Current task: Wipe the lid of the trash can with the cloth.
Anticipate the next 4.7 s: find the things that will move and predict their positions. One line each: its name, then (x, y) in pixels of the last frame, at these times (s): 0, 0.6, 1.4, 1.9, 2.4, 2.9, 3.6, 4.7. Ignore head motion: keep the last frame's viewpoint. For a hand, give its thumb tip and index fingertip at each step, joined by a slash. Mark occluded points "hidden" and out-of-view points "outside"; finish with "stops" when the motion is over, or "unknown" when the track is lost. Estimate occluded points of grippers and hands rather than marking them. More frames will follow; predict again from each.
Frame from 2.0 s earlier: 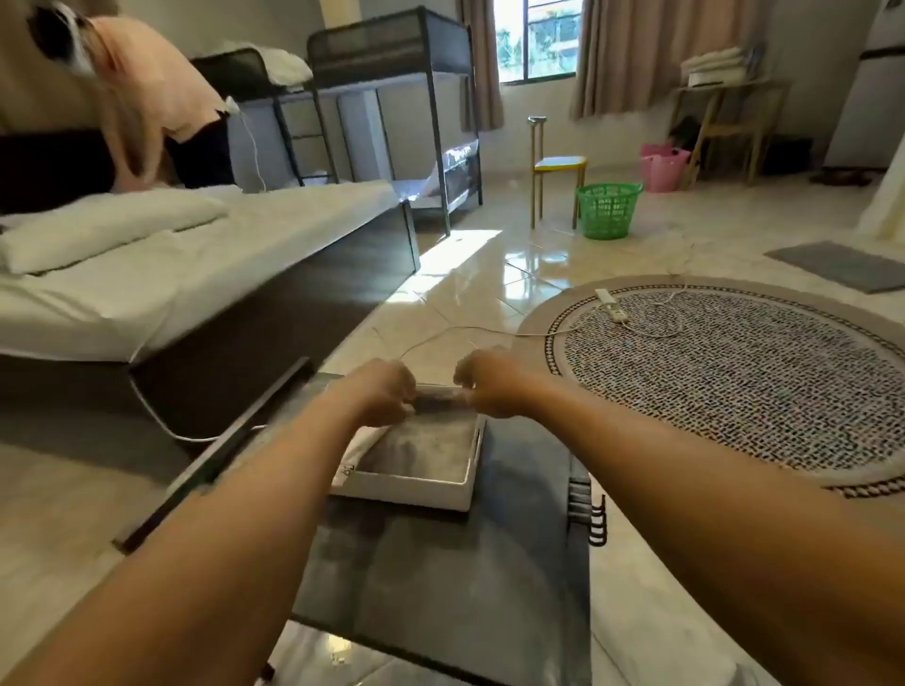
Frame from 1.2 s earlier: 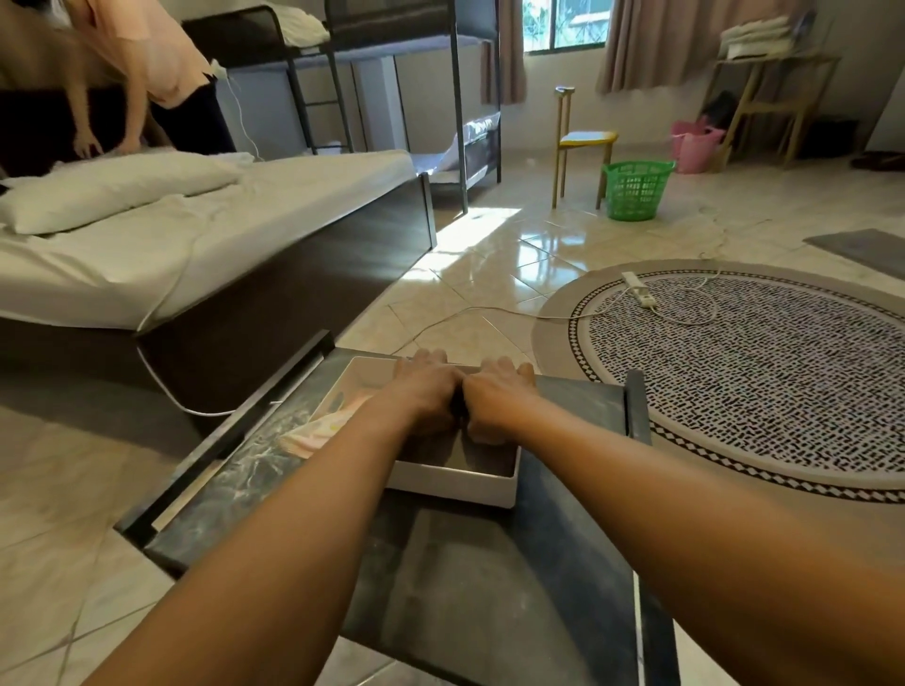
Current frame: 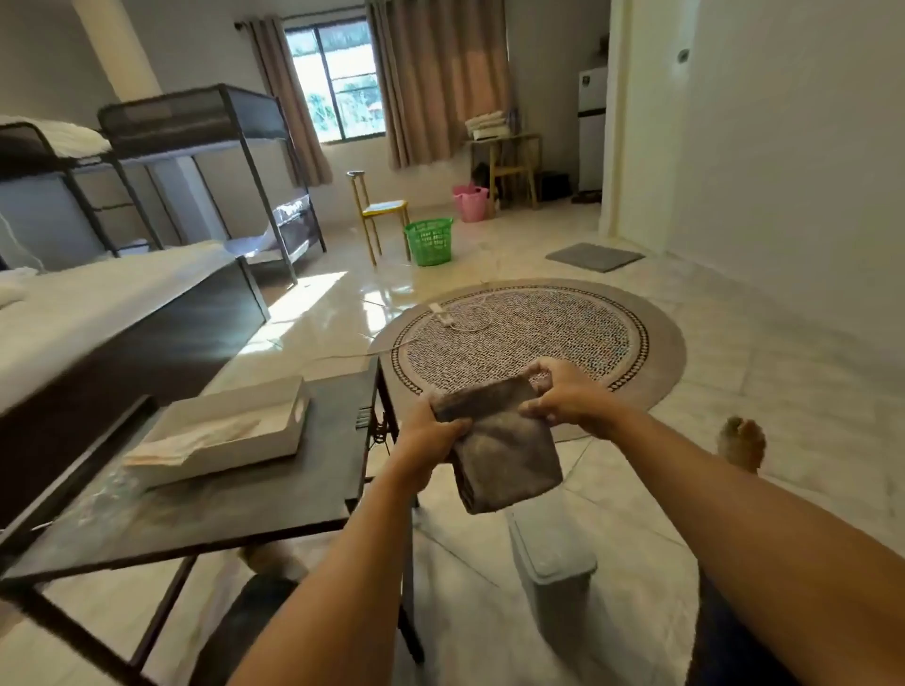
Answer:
gray-brown folded cloth: (501, 446) (540, 528) (523, 524) (525, 526) (521, 519) (523, 520) (518, 511) (503, 530)
small gray lidded trash can: (552, 559) (552, 559) (538, 532) (537, 535) (537, 531) (537, 532) (530, 528) (518, 525)
left hand: (468, 424)/(458, 408) (516, 507)/(504, 491) (551, 525)/(542, 490) (557, 523)/(543, 488) (548, 517)/(535, 482) (549, 518)/(538, 483) (544, 505)/(536, 472) (533, 522)/(517, 488)
right hand: (524, 415)/(520, 384) (570, 496)/(562, 481) (568, 532)/(558, 491) (570, 533)/(556, 494) (566, 529)/(549, 483) (564, 529)/(551, 490) (558, 518)/(540, 485) (546, 515)/(532, 483)

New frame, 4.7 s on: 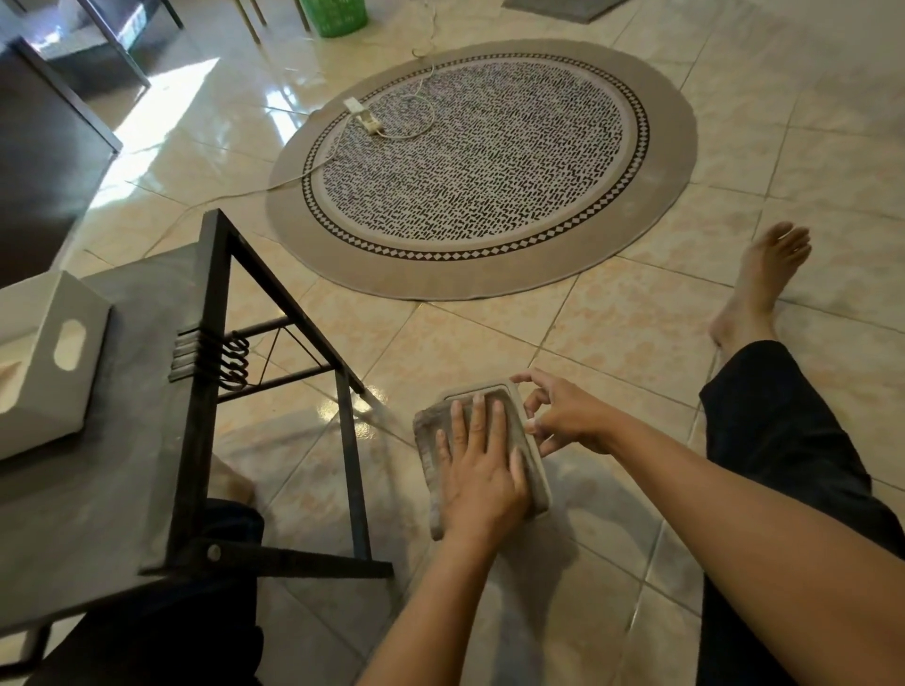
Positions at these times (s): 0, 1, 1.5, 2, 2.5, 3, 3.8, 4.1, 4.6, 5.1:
gray-brown folded cloth: (474, 461) (473, 464) (459, 463) (476, 460) (452, 435) (462, 446) (448, 458) (433, 448) (448, 449) (450, 438)
small gray lidded trash can: (496, 474) (485, 472) (482, 468) (479, 469) (478, 468) (477, 464) (476, 452) (468, 442) (475, 446) (454, 452)
left hand: (515, 445)/(489, 396) (518, 448)/(495, 400) (498, 446)/(473, 398) (513, 450)/(496, 397) (483, 422)/(461, 377) (501, 432)/(473, 382) (486, 439)/(459, 395) (475, 445)/(466, 392) (494, 439)/(476, 388) (488, 419)/(461, 375)
right hand: (532, 427)/(509, 380) (524, 437)/(496, 381) (517, 435)/(498, 381) (521, 437)/(496, 381) (511, 429)/(490, 381) (514, 427)/(488, 380) (504, 418)/(505, 378) (504, 378)/(472, 361) (518, 400)/(486, 367) (516, 419)/(497, 378)

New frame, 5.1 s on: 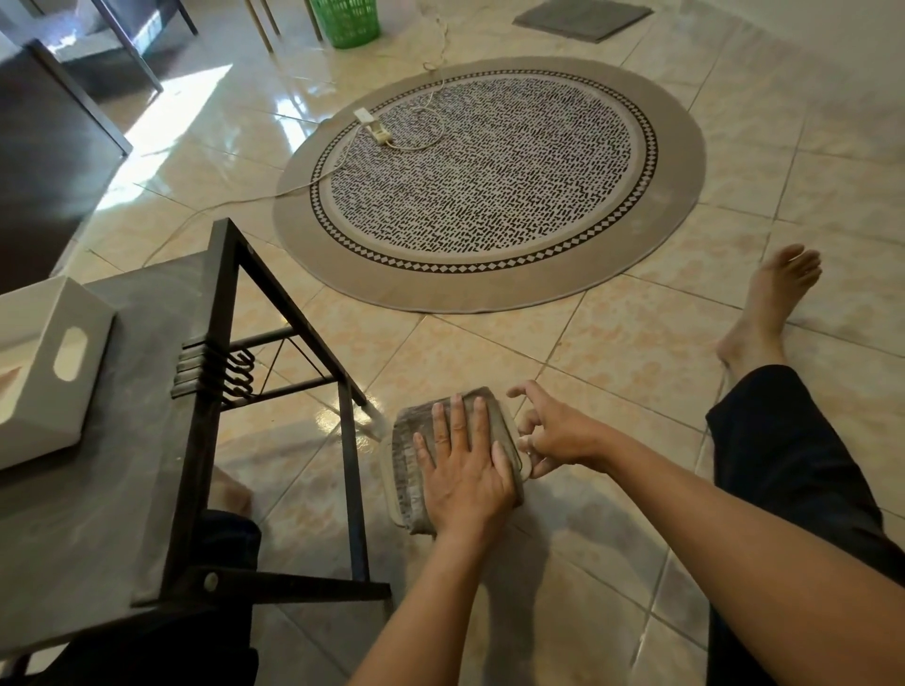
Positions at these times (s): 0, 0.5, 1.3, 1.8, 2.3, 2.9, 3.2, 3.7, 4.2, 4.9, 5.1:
gray-brown folded cloth: (455, 458) (468, 457) (465, 458) (429, 452) (411, 463) (464, 459) (431, 452) (458, 443) (437, 470) (446, 457) (442, 454)
small gray lidded trash can: (458, 472) (454, 478) (455, 469) (450, 464) (450, 459) (449, 464) (451, 459) (445, 457) (446, 459) (461, 469) (465, 460)
left hand: (495, 440)/(468, 394) (511, 438)/(491, 388) (510, 442)/(481, 392) (466, 424)/(436, 384) (440, 435)/(408, 397) (505, 445)/(495, 394) (461, 429)/(439, 385) (503, 433)/(498, 385) (477, 454)/(450, 408) (483, 441)/(458, 397) (481, 440)/(459, 395)
right hand: (524, 440)/(504, 397) (528, 440)/(502, 405) (519, 440)/(496, 398) (515, 439)/(495, 401) (516, 439)/(496, 401) (523, 448)/(498, 401) (512, 449)/(498, 391) (515, 448)/(497, 391) (511, 449)/(491, 400) (517, 430)/(506, 396) (489, 402)/(476, 401)

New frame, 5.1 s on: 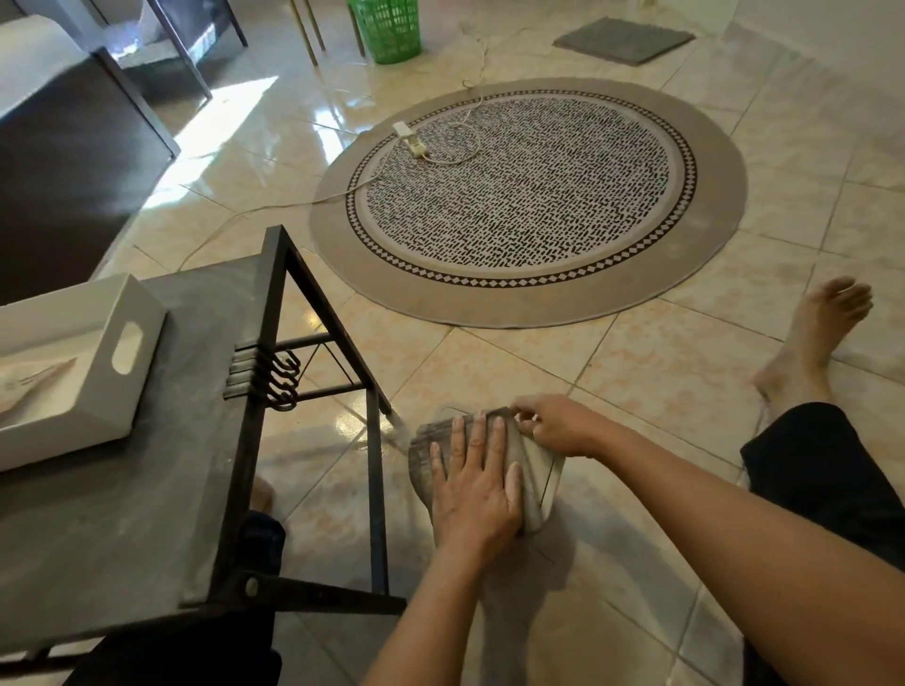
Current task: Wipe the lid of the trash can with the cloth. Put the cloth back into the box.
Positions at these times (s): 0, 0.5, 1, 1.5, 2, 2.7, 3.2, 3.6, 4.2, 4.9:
gray-brown folded cloth: (472, 471) (476, 466) (470, 469) (491, 462) (473, 463) (488, 472) (490, 483) (491, 469) (418, 355) outside
left hand: (514, 460)/(492, 413) (517, 443)/(493, 401) (491, 452)/(484, 405) (523, 439)/(505, 392) (495, 445)/(471, 401) (520, 454)/(504, 406) (524, 462)/(505, 410) (460, 458)/(448, 460) (374, 321)/(349, 306) outside
right hand: (522, 421)/(508, 419) (548, 441)/(525, 406) (541, 453)/(519, 413) (545, 459)/(521, 412) (540, 462)/(522, 413) (537, 467)/(519, 414) (544, 469)/(521, 415) (543, 448)/(530, 400) (426, 322)/(435, 279) (19, 312)/(2, 259)

